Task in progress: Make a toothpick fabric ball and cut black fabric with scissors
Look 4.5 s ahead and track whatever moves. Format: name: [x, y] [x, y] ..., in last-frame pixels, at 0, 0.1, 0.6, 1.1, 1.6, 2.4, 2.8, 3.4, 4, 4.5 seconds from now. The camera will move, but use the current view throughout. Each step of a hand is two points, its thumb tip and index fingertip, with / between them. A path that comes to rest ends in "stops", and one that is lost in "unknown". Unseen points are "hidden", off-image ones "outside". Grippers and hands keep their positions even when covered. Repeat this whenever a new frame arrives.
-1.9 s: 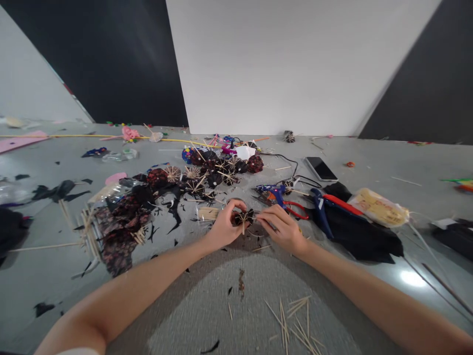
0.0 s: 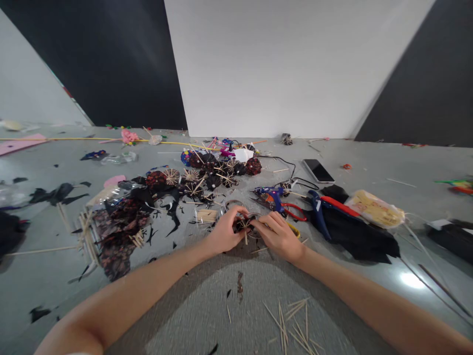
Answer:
right hand: [259, 229]/[247, 223] [259, 229]/[247, 223] [258, 229]/[249, 224] [258, 229]/[249, 225] [257, 229]/[249, 225] [253, 222]/[251, 218] [255, 222]/[251, 217] [256, 222]/[250, 219] [254, 221]/[253, 223] [255, 219]/[257, 225]

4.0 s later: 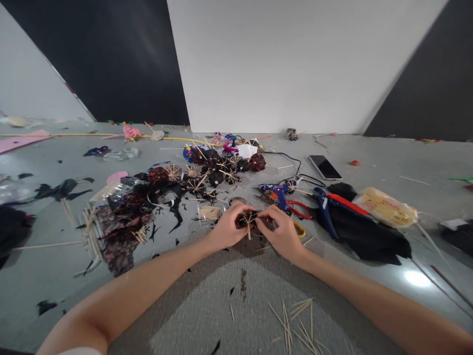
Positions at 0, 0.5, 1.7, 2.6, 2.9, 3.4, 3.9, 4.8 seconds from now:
dark fabric ball with toothpicks: [247, 220] [247, 221] [247, 220] [246, 219] [246, 219] [246, 219] [238, 211] [235, 207]
blue hot glue gun: [277, 191] [277, 191] [277, 191] [277, 191] [277, 191] [277, 191] [280, 192] [289, 185]
left hand: [255, 225]/[257, 213] [255, 225]/[257, 214] [258, 225]/[259, 217] [257, 222]/[258, 215] [257, 223]/[257, 216] [257, 223]/[258, 216] [248, 212]/[247, 204] [243, 207]/[241, 200]
right hand: [258, 219]/[257, 221] [259, 217]/[261, 223] [259, 218]/[261, 222] [261, 228]/[252, 223] [261, 227]/[251, 223] [260, 228]/[248, 222] [276, 195]/[290, 190] [277, 200]/[288, 196]

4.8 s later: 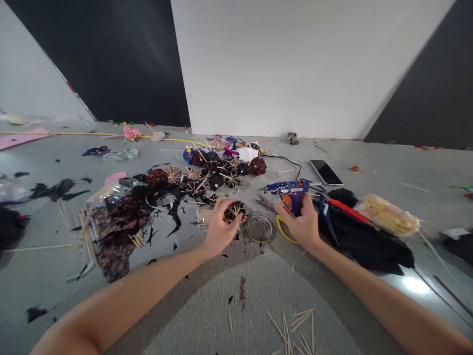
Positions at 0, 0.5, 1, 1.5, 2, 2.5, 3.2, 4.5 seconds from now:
blue hot glue gun: [290, 190] [277, 200] [275, 200] [275, 200] [275, 200] [275, 200] [274, 200] [290, 186]
right hand: [278, 206]/[289, 201] [272, 212]/[279, 210] [274, 212]/[278, 212] [274, 213]/[278, 210] [275, 213]/[278, 213] [275, 213]/[279, 212] [271, 213]/[278, 210] [287, 200]/[296, 187]

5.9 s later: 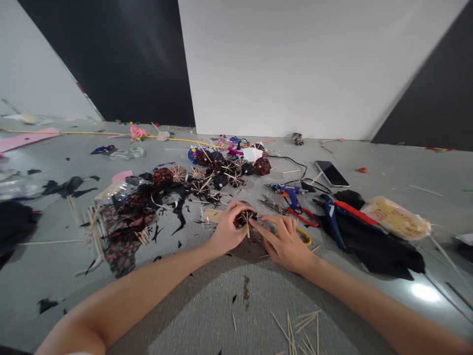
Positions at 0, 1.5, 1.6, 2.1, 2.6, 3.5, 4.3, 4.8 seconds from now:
dark fabric ball with toothpicks: [245, 219] [246, 220] [246, 220] [246, 220] [245, 219] [250, 228] [245, 215] [243, 212]
left hand: [252, 220]/[256, 213] [253, 222]/[257, 216] [253, 222]/[257, 216] [253, 222]/[256, 216] [254, 220]/[255, 215] [259, 231]/[262, 225] [256, 219]/[252, 212] [253, 216]/[249, 209]
right hand: [267, 236]/[250, 220] [267, 236]/[251, 220] [266, 236]/[251, 219] [265, 237]/[251, 220] [269, 233]/[255, 217] [265, 228]/[259, 221] [297, 206]/[293, 210] [293, 205]/[291, 222]

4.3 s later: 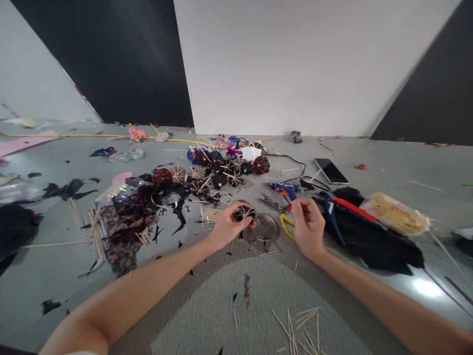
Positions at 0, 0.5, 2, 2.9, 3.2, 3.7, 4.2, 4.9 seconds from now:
right hand: [295, 204]/[292, 207] [291, 203]/[291, 220] [265, 231]/[251, 217] stops

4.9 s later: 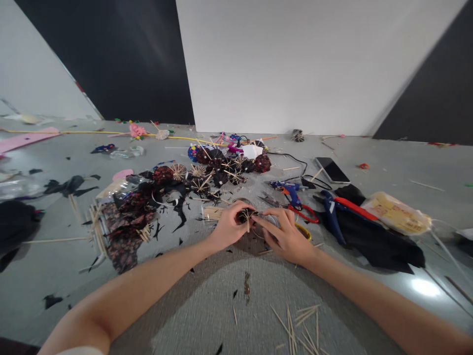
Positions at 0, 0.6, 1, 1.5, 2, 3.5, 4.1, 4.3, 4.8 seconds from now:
right hand: [268, 230]/[253, 217] [268, 230]/[252, 216] [267, 229]/[253, 215] [266, 229]/[253, 215] [267, 230]/[252, 216] [268, 230]/[254, 216] [263, 219]/[261, 217] [259, 220]/[257, 218] [259, 221]/[258, 221]

